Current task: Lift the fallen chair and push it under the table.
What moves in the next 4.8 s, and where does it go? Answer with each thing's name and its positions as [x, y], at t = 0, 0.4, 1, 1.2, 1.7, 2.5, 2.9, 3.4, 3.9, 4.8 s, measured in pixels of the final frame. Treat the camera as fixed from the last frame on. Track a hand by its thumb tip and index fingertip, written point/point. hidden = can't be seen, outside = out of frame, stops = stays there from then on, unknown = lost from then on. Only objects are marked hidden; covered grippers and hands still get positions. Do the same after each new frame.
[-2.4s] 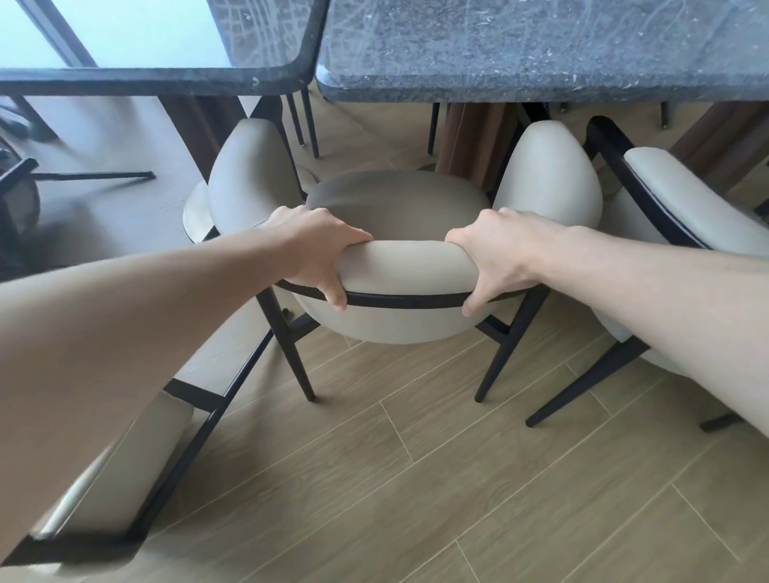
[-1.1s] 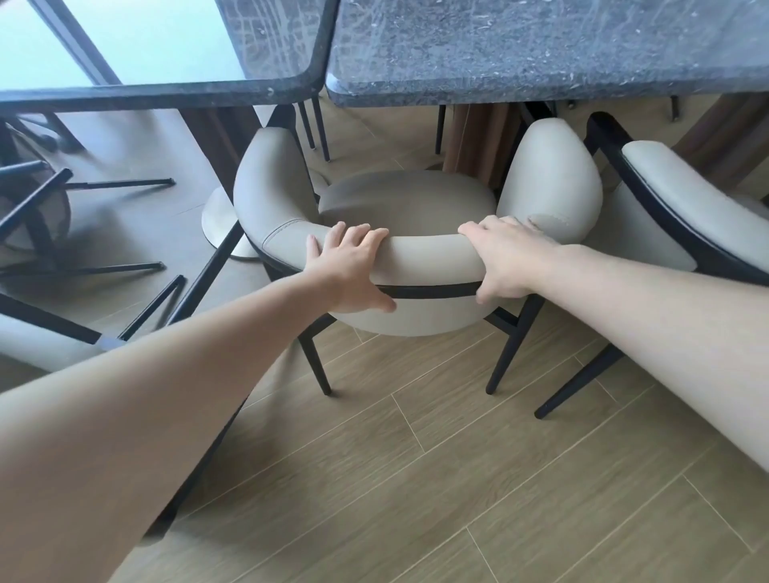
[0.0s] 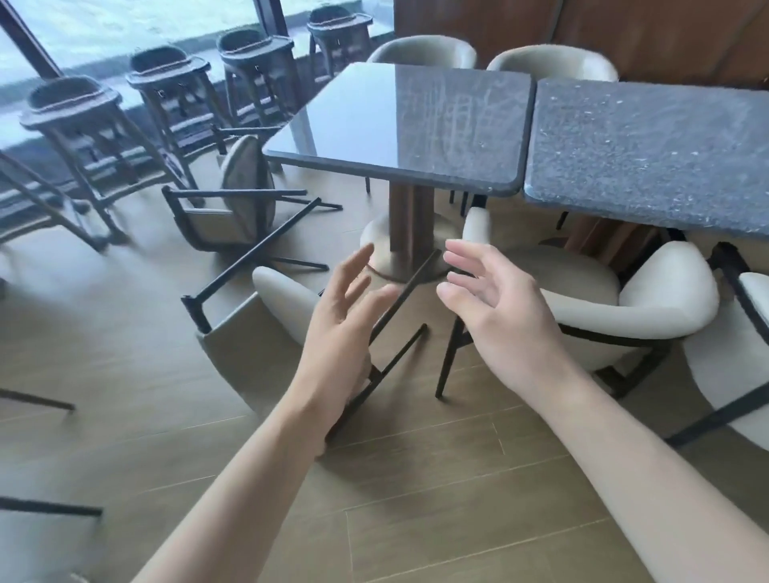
beige armchair with black frame: [286, 337] [286, 337] [286, 337] [286, 337] [286, 337] [286, 337] [286, 337] [286, 337] [286, 337] [304, 360]
left hand: [392, 289]/[379, 239] [127, 386]/[139, 302] outside outside outside [76, 208]/[106, 204] [139, 249]/[162, 246] [193, 311]/[209, 308] [235, 345]/[247, 344] [265, 402]/[263, 410]
right hand: [442, 283]/[442, 238] [204, 336]/[212, 283] [47, 273]/[60, 251] [45, 228]/[56, 213] [66, 192]/[71, 178] [122, 222]/[135, 213] [177, 263]/[184, 254] [225, 330]/[231, 324] [268, 358]/[269, 355] [281, 416]/[282, 422]

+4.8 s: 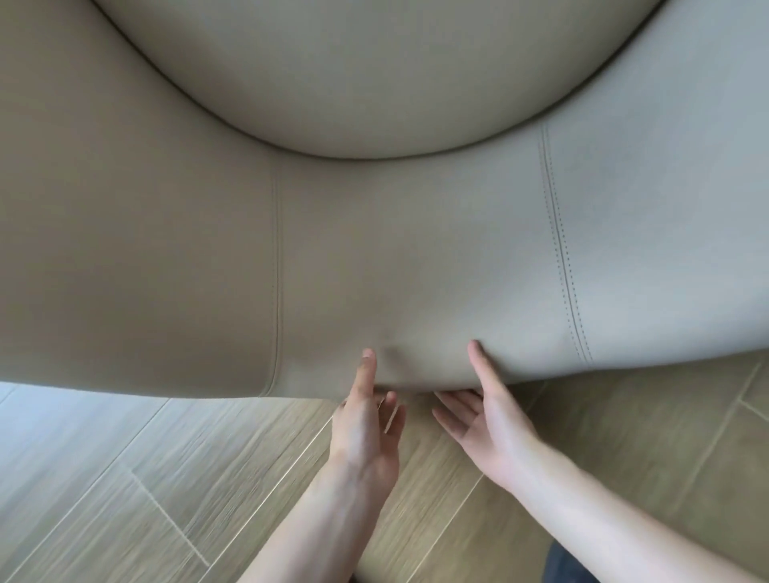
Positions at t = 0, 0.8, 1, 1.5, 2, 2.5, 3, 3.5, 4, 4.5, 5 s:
beige armchair with black frame: [384, 162] [397, 157] [406, 138] [422, 12] outside hidden hidden hidden hidden hidden hidden
left hand: [376, 349]/[382, 372] [361, 341]/[355, 345] [359, 335]/[351, 344] [326, 278]/[311, 335] unknown
right hand: [466, 342]/[450, 357] [494, 330]/[501, 343] [509, 323]/[512, 343] [619, 236]/[598, 297] unknown

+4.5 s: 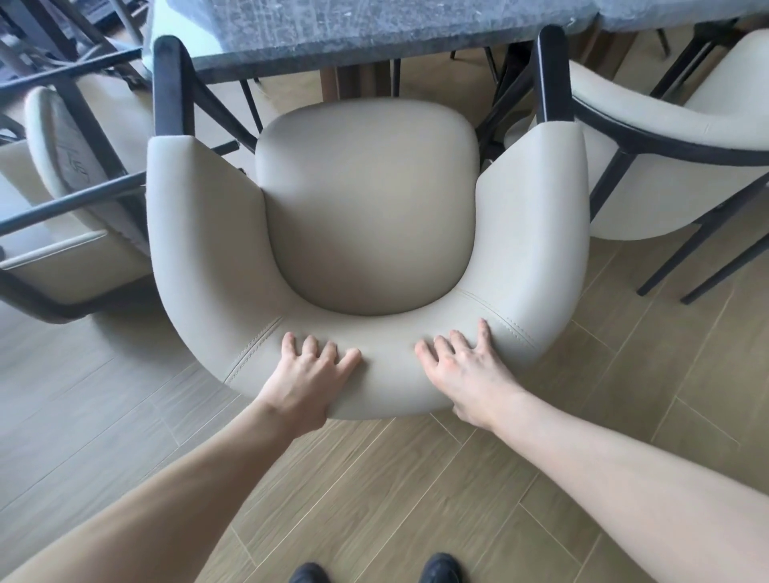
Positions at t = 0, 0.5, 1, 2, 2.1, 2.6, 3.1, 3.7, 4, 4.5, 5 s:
beige armchair with black frame: [370, 270] [367, 294] [365, 286] [363, 266] [364, 270] [371, 286] [375, 286] [371, 255] [371, 242] [371, 237] [372, 232]
left hand: [311, 393]/[341, 354] [313, 438]/[349, 385] [327, 413]/[352, 359] [330, 363]/[352, 304] [329, 369]/[350, 312] [338, 373]/[358, 302] [351, 373]/[378, 284] [374, 313]/[394, 234] [359, 289]/[383, 213] [342, 275]/[367, 201] [346, 279]/[358, 203]
right hand: [468, 395]/[427, 337] [491, 420]/[439, 363] [500, 377]/[446, 332] [483, 324]/[451, 291] [486, 327]/[454, 295] [483, 346]/[459, 296] [486, 352]/[461, 289] [493, 286]/[473, 230] [477, 263]/[461, 209] [460, 258]/[443, 204] [457, 261]/[436, 207]

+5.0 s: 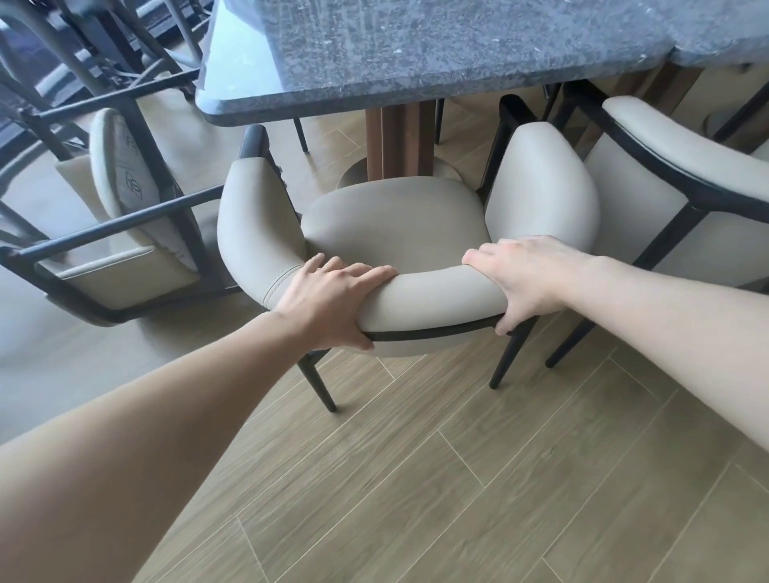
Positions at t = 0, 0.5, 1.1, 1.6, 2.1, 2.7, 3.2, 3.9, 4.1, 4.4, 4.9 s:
left hand: [376, 344]/[394, 264] [354, 312]/[370, 262] outside unknown
right hand: [497, 334]/[477, 272] [454, 298]/[434, 257] [64, 312]/[60, 195] unknown

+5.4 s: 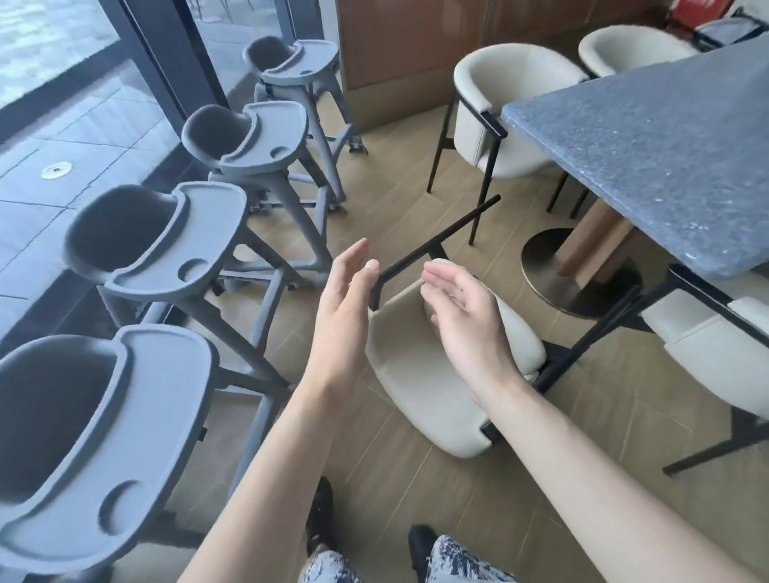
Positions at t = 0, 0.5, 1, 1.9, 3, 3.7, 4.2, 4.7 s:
beige armchair with black frame: [445, 355] [445, 355] [445, 355] [445, 355] [445, 355] [445, 355] [425, 374] [429, 367]
left hand: [376, 262]/[377, 235] [339, 231]/[359, 216] [386, 238]/[405, 229] [430, 276]/[445, 272] [401, 384]/[405, 382] [398, 398]/[395, 401] [404, 382]/[394, 385] [401, 382]/[397, 386]
right hand: [426, 284]/[420, 262] [393, 260]/[396, 242] [435, 280]/[442, 265] [474, 314]/[482, 304] [419, 405]/[425, 405] [423, 417]/[419, 424] [429, 412]/[432, 419] [432, 416]/[433, 424]

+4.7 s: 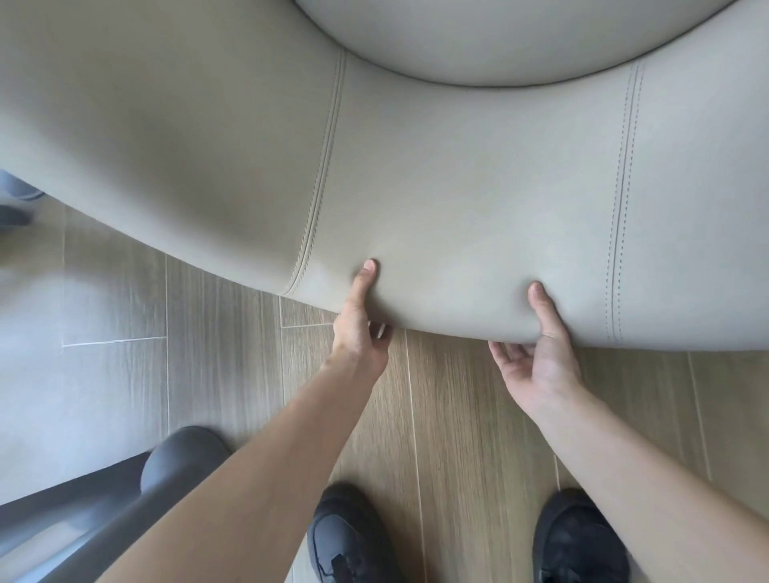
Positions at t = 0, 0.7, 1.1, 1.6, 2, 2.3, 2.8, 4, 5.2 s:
beige armchair with black frame: [463, 120] [564, 30] outside hidden hidden hidden hidden hidden hidden
left hand: [378, 264]/[373, 278] [418, 386]/[384, 439] unknown
right hand: [526, 284]/[528, 296] outside unknown

